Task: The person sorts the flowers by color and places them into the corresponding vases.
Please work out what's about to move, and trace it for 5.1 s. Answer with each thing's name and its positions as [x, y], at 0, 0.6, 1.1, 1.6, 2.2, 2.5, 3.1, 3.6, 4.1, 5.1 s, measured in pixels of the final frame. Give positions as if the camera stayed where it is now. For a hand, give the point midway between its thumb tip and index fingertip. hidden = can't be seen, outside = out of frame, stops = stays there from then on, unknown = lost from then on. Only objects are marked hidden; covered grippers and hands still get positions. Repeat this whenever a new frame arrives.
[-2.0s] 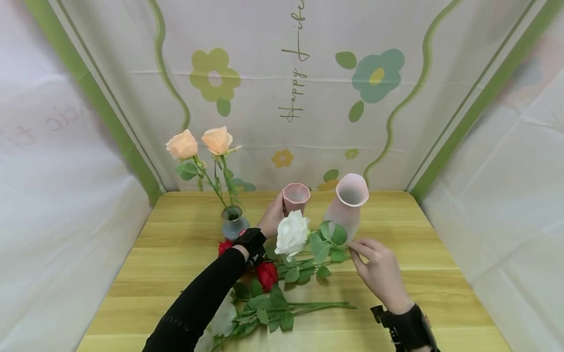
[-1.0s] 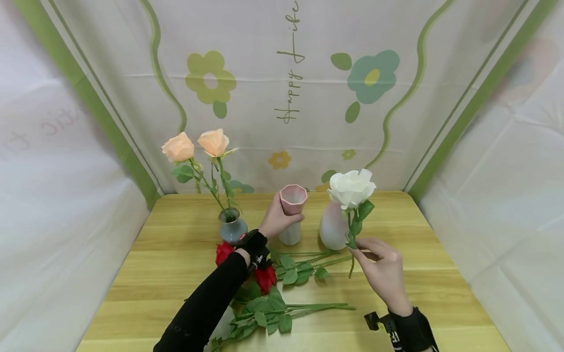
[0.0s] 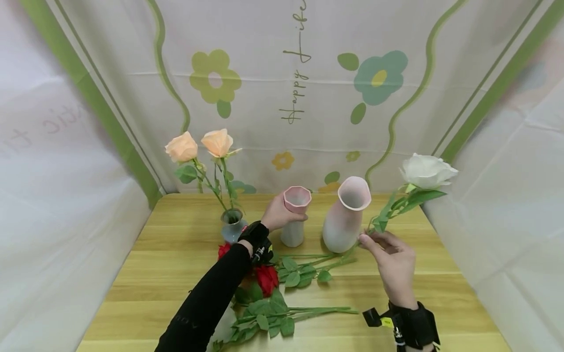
white rose: [405, 197] [416, 197] [433, 192] [454, 183] [412, 160] [376, 149] [287, 152] [289, 171] stops
right hand: [365, 241] [367, 232] [378, 217] [383, 197] [355, 180] [333, 180] [294, 187] [306, 194] [306, 258] [297, 317]

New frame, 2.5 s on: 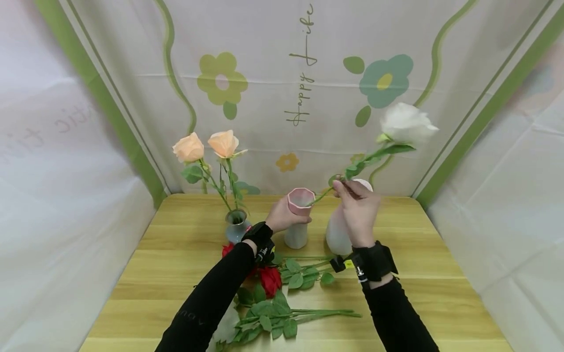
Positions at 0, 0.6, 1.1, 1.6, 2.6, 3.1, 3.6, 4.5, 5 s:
white rose: [381, 152] [292, 154] [294, 173] stops
white rose: [253, 318] [253, 318] [253, 318] [253, 318] [254, 316] [258, 310] [264, 309] [289, 293] [296, 293]
right hand: [338, 182] [298, 189] [310, 196] [310, 260] [300, 319] [305, 305] [308, 297] [331, 286] [331, 277]

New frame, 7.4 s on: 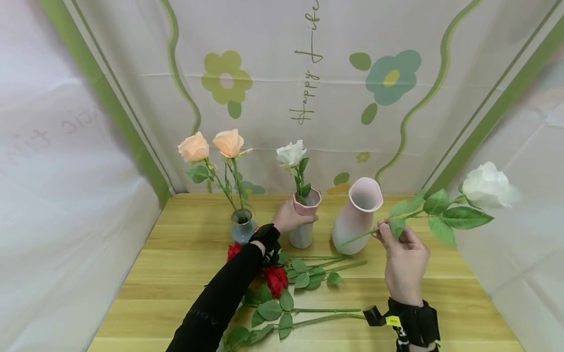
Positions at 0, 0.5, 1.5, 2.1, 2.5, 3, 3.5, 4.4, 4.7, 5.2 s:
white rose: [446, 205] [441, 173] [347, 150] [322, 151] [302, 162] [298, 191] stops
right hand: [385, 225] [377, 191] [332, 182] [315, 184] [306, 193] [315, 219] [304, 285] [305, 315] stops

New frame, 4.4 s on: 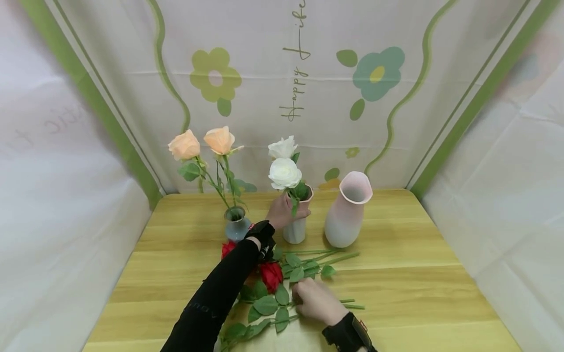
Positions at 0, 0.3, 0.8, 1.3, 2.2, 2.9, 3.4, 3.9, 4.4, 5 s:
white rose: [260, 304] [260, 305] [261, 303] [262, 303] [265, 299] [283, 285] [295, 269] [348, 221] [398, 194] [426, 184]
left hand: [305, 199] [305, 200] [305, 201] [306, 200] [304, 202] [305, 201] [305, 201] [298, 209] [305, 202] [301, 209]
right hand: [300, 308] [305, 306] [301, 304] [303, 302] [305, 296] [330, 273] [337, 262] [358, 248] [370, 246] [369, 224]

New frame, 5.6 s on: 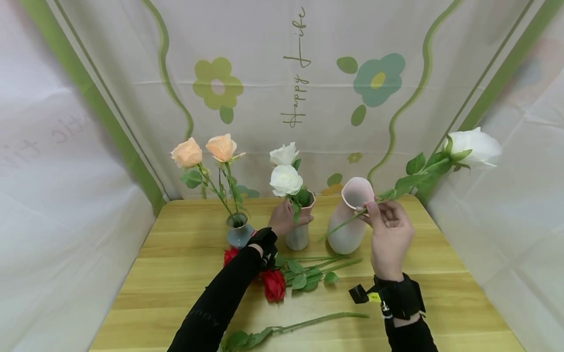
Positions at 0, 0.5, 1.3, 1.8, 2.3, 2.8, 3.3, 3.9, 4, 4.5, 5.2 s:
white rose: [432, 171] [432, 161] [417, 143] [373, 138] [321, 134] [321, 143] [313, 168] stops
right hand: [373, 205] [371, 189] [360, 179] [336, 179] [311, 177] [309, 186] [308, 208] [305, 277] [305, 295] [304, 328] [299, 326]

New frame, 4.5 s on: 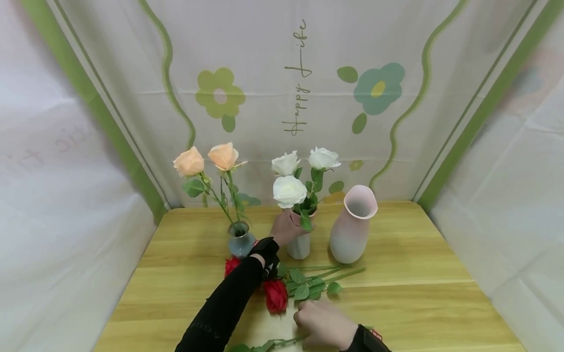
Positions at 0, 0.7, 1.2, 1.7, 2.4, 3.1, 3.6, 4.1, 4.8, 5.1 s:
white rose: [251, 349] [252, 347] [249, 330] [266, 322] [287, 301] [305, 278] [315, 253] [351, 216] [462, 189] [459, 186]
right hand: [307, 339] [302, 336] [311, 309] [327, 304] [343, 290] [360, 261] [379, 246] [382, 237] [383, 232] [382, 227]

